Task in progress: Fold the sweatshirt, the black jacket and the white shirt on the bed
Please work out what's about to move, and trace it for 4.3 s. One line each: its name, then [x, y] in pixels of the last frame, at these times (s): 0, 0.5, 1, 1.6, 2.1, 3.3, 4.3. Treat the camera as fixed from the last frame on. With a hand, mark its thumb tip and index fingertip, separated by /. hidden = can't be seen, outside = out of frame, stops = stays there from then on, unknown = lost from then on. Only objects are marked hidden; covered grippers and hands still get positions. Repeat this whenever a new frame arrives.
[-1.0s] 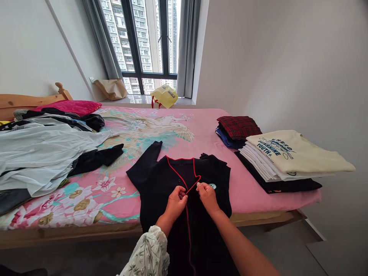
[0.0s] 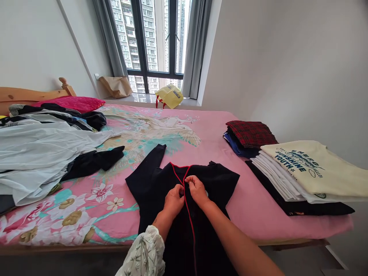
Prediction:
black jacket with red trim: [185, 222] [187, 221] [185, 222] [185, 223] [186, 221] [186, 214] [192, 235]
left hand: [184, 196]/[185, 192] [187, 194]/[185, 192] [186, 198]/[182, 195] [185, 195]/[180, 193] [187, 195]/[185, 193] [123, 187]/[129, 179] [140, 181]/[142, 182]
right hand: [190, 181]/[186, 180] [192, 194]/[189, 193] [189, 197]/[188, 197] [189, 196]/[188, 197] [188, 192]/[187, 194] [240, 182]/[237, 184] [241, 180]/[235, 180]

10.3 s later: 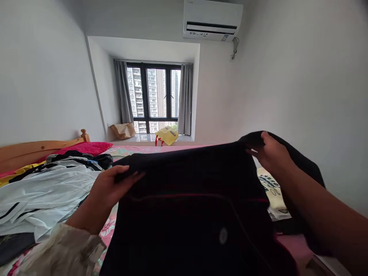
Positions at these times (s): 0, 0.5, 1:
black jacket with red trim: hidden [199, 180] [185, 212]

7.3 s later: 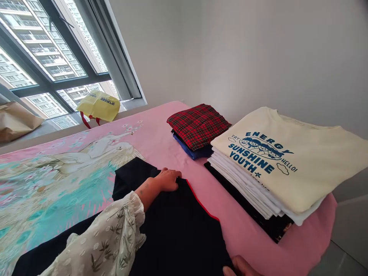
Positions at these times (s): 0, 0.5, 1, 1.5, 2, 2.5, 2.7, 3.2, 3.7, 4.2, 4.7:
black jacket with red trim: [164, 238] [150, 253] [133, 253] [108, 265] [138, 251] [110, 269] outside outside outside outside outside
left hand: [175, 185]/[181, 180] [169, 187]/[169, 174] [26, 263]/[42, 245] [34, 268]/[42, 258] unknown

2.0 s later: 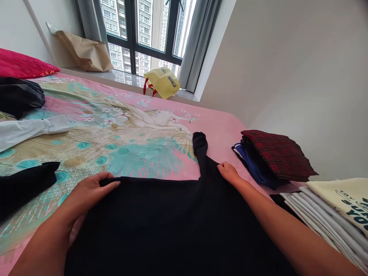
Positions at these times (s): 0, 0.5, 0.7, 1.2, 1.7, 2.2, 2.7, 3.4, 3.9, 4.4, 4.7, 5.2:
black jacket with red trim: [181, 228] [182, 233] [184, 247] outside outside outside outside outside [201, 263] outside outside outside
right hand: [219, 164]/[220, 166] [213, 173]/[215, 165] [200, 229]/[195, 208] [205, 231]/[202, 208] [206, 233]/[204, 210] [207, 234]/[205, 210] [225, 266]/[222, 229] [249, 251]/[248, 224] [248, 248]/[248, 222] [251, 250]/[250, 224] [255, 251]/[253, 225] outside

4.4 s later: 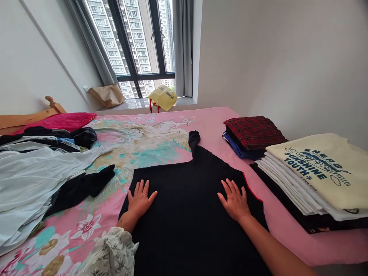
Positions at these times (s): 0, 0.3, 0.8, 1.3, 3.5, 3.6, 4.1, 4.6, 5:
black jacket with red trim: [190, 215] [190, 217] [192, 217] [190, 217] [189, 198] [192, 202] [192, 203] [193, 202] [188, 198]
left hand: [156, 194]/[148, 183] outside/[143, 258] outside/[139, 267] outside/[137, 267] unknown
right hand: [220, 193]/[222, 181] [222, 193]/[224, 181] [234, 269]/[231, 240] outside [267, 229]/[264, 222] [265, 226]/[263, 220] [263, 221]/[263, 221] [258, 222]/[260, 225] [265, 224]/[264, 221]

